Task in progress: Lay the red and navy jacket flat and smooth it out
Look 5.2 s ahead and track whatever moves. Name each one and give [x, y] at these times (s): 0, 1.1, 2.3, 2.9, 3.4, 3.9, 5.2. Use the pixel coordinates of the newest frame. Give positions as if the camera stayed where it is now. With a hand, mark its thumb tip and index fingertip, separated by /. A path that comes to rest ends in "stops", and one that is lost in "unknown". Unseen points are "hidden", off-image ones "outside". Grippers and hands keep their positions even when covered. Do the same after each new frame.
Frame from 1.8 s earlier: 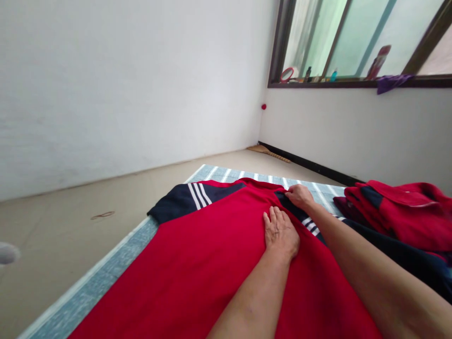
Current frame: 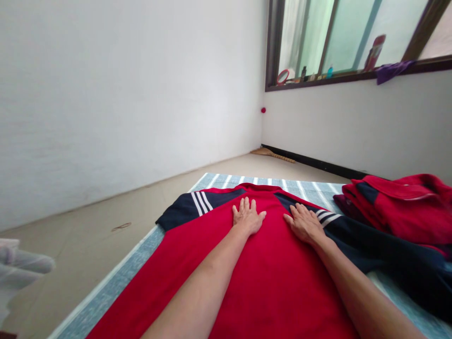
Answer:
left hand: [264, 211]/[253, 200] [250, 213]/[236, 202] unknown

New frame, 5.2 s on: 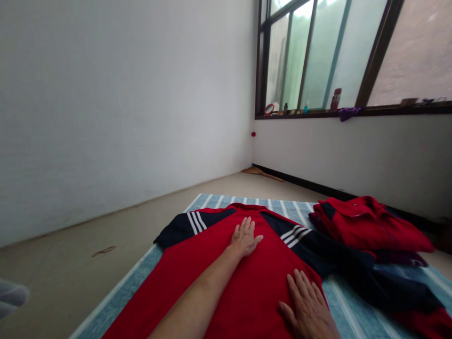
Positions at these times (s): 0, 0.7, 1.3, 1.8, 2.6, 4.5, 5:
left hand: [261, 235]/[253, 222] [270, 238]/[261, 224] [270, 237]/[262, 222] [266, 233]/[253, 221] [268, 248]/[255, 235] unknown

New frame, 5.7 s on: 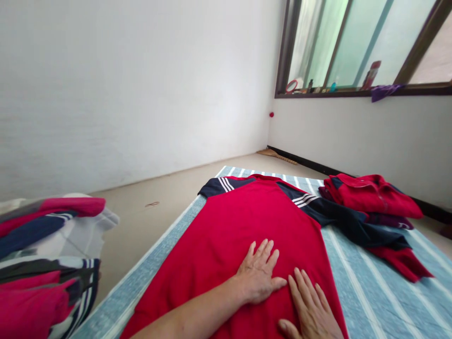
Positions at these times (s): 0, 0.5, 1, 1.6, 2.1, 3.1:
left hand: [288, 281]/[280, 253] [232, 242]/[221, 226] [230, 245]/[225, 229] [231, 243]/[224, 227] [230, 241]/[221, 225] [228, 241]/[216, 225]
right hand: [277, 317]/[284, 280] [278, 319]/[286, 283] [275, 317]/[283, 280] [275, 313]/[282, 278] [276, 313]/[283, 276] [283, 291]/[281, 273]

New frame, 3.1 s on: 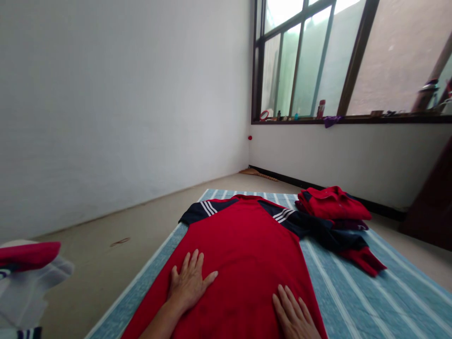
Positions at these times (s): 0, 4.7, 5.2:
right hand: [275, 319]/[271, 298] outside outside

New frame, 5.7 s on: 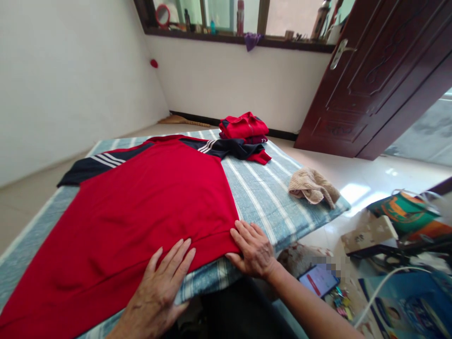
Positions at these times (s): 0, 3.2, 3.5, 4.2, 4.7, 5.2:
black smartphone: [319, 281] [345, 271] [342, 283] [341, 291] [338, 284] [338, 285]
left hand: [196, 287]/[198, 253] [312, 290]/[308, 280] [310, 251]/[352, 264] [298, 248]/[347, 266] [300, 246]/[345, 266] [304, 248]/[346, 266]
right hand: [228, 254]/[230, 230] [329, 283]/[355, 267] [322, 292]/[360, 271] unknown

